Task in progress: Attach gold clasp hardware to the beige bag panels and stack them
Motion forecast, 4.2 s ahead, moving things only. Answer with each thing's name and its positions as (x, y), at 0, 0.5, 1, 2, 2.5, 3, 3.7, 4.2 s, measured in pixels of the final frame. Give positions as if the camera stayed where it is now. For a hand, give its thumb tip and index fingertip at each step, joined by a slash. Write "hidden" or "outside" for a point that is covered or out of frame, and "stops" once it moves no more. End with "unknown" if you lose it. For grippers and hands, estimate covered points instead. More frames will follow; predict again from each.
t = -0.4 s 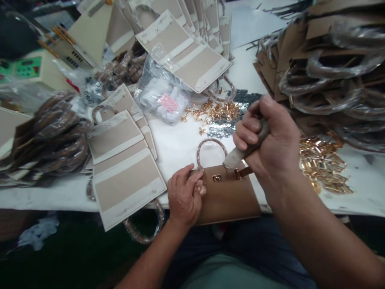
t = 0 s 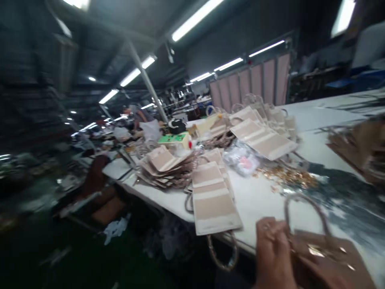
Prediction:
brown and beige bag panel with handles: (328, 263) outside hidden outside outside outside outside outside
tape-wrapped hand tool: hidden hidden hidden (353, 274) (342, 265) (316, 248) (345, 263) (356, 266)

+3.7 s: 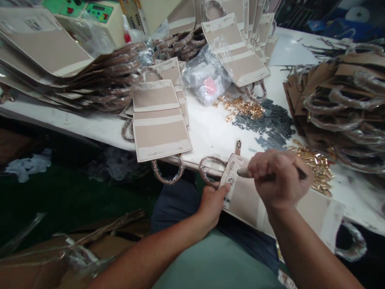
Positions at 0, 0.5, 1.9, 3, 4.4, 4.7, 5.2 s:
brown and beige bag panel with handles: (280, 205) (287, 209) (281, 206) (273, 205) (275, 207) (278, 207) (282, 207)
tape-wrapped hand tool: (268, 172) (263, 171) (271, 196) hidden hidden hidden (287, 160)
small silver backing plate: hidden hidden hidden (251, 147) (236, 158) (239, 158) (240, 159)
left hand: (233, 183)/(234, 185) (236, 186)/(234, 185) (232, 175)/(236, 159) (230, 178)/(234, 159) (233, 158)/(229, 151) (238, 159)/(230, 162) (238, 157)/(232, 159)
right hand: (263, 161)/(261, 177) (252, 168)/(251, 168) (239, 174)/(237, 169) (254, 149)/(253, 150) (240, 161)/(240, 162) (241, 162)/(242, 163) (283, 138)/(278, 155)

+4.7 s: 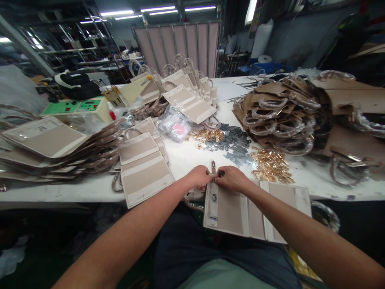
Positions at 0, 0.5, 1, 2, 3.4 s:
tape-wrapped hand tool: hidden (236, 168) (230, 168) (207, 164) hidden
right hand: (217, 179)/(218, 180) (225, 154)/(230, 166) (236, 148)/(238, 160) (195, 161)/(205, 171) unknown

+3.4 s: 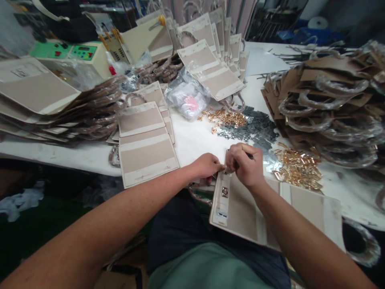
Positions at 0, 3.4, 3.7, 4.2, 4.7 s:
brown and beige bag panel with handles: (146, 144) (148, 147) (158, 167) (188, 222) (195, 225)
left hand: (223, 166)/(218, 173) (119, 120)/(117, 119) (110, 137)/(118, 123) (174, 188)/(187, 200) (225, 191)/(224, 158)

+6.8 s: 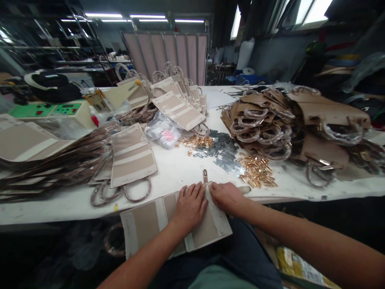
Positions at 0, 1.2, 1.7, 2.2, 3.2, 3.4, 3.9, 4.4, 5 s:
brown and beige bag panel with handles: (176, 221) (175, 225) (176, 226) (177, 225) (177, 225) (178, 226) (178, 223) (178, 218) (181, 228)
dark square backing plate: hidden hidden hidden hidden hidden hidden hidden (216, 146) (214, 173)
left hand: (206, 201)/(206, 187) (206, 203)/(205, 188) (206, 201)/(205, 187) (206, 200)/(205, 187) (206, 185)/(200, 189) (206, 185)/(199, 190) (203, 187)/(199, 190) (203, 188)/(200, 190) (206, 189)/(203, 191)
right hand: (214, 195)/(211, 194) (209, 188)/(213, 192) (209, 190)/(214, 195) (210, 189)/(215, 191) (210, 187)/(213, 189) (210, 187)/(212, 189) (224, 154)/(224, 153) (216, 146)/(218, 148) (215, 173)/(214, 171)

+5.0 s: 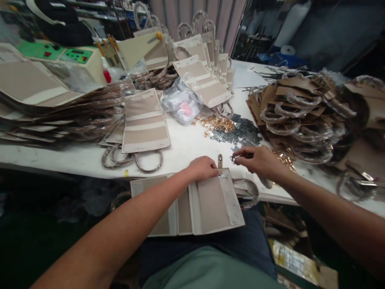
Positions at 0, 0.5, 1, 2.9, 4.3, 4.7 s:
tape-wrapped hand tool: (264, 180) hidden hidden (232, 161) (231, 165) (243, 162)
dark square backing plate: (233, 159) (230, 194) (230, 195) (228, 193) stops
right hand: (236, 159)/(234, 157) (231, 195)/(229, 191) (230, 194)/(228, 193) (221, 154)/(227, 169) (217, 158)/(225, 171) (234, 149)/(241, 164)

